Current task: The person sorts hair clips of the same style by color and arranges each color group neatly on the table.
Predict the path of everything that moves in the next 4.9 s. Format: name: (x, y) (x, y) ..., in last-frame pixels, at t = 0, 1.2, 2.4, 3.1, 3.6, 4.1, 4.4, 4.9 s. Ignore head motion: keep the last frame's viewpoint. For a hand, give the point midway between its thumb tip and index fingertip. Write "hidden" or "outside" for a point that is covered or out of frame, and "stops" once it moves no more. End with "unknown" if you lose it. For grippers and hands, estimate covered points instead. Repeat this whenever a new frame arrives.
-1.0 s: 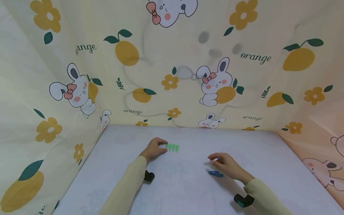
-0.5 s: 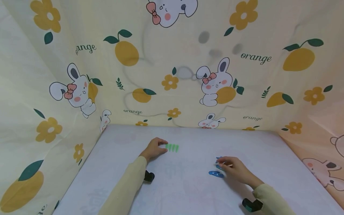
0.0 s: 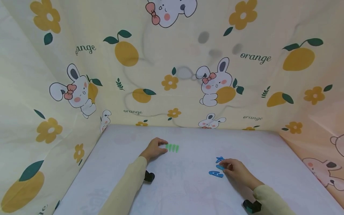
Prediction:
green hair clip: hidden (224, 168) (222, 168) (215, 163) (204, 152) (192, 149) (189, 149) (185, 148)
right hand: (224, 168) (228, 166) (224, 169) (217, 162) (206, 152) (195, 149) (192, 149) (188, 147)

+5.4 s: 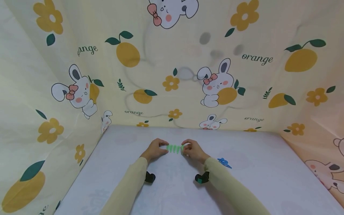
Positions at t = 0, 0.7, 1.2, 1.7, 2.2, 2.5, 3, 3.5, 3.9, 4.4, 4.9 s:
left hand: (172, 148) (172, 148) (171, 148) (172, 148) (171, 146) (169, 145) (168, 148) (177, 155) (190, 163) (203, 169) (213, 170)
right hand: (186, 148) (185, 149) (185, 149) (184, 148) (189, 145) (194, 144) (201, 145) (213, 149) (223, 157) (227, 164) (227, 165)

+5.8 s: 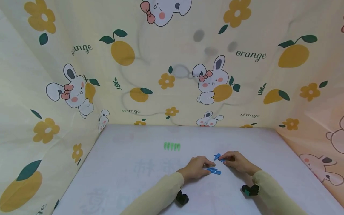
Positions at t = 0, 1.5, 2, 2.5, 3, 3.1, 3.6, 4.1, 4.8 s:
blue hair clip: (212, 171) (196, 160) (183, 160) (166, 155) stops
left hand: (216, 169) (201, 160) (188, 159) (170, 154) stops

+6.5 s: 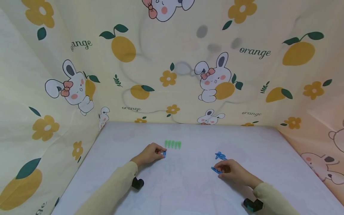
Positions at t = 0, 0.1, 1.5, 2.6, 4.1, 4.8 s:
blue hair clip: (216, 170) (216, 170) (216, 170) (214, 162) (179, 158) (169, 155)
right hand: (218, 172) (218, 172) (219, 171) (216, 160) (183, 156) (174, 153)

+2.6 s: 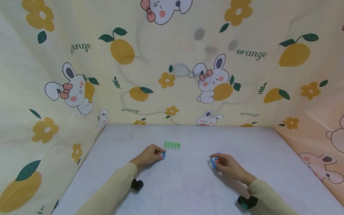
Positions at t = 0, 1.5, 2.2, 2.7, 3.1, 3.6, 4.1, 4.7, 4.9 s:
blue hair clip: (213, 163) (179, 159) (169, 156) stops
right hand: (216, 161) (183, 157) (173, 154) (172, 154) (172, 154) (172, 155) (171, 154) (176, 153) (181, 153)

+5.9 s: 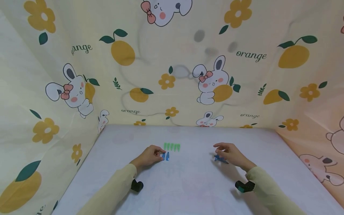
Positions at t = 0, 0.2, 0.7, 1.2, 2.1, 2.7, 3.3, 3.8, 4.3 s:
blue hair clip: (219, 158) (219, 158) (219, 157) (219, 157) (216, 153) (205, 154) (189, 158) (178, 158) (171, 157)
right hand: (217, 149) (221, 150) (222, 155) (222, 156) (217, 152) (208, 152) (191, 155) (181, 156) (174, 155)

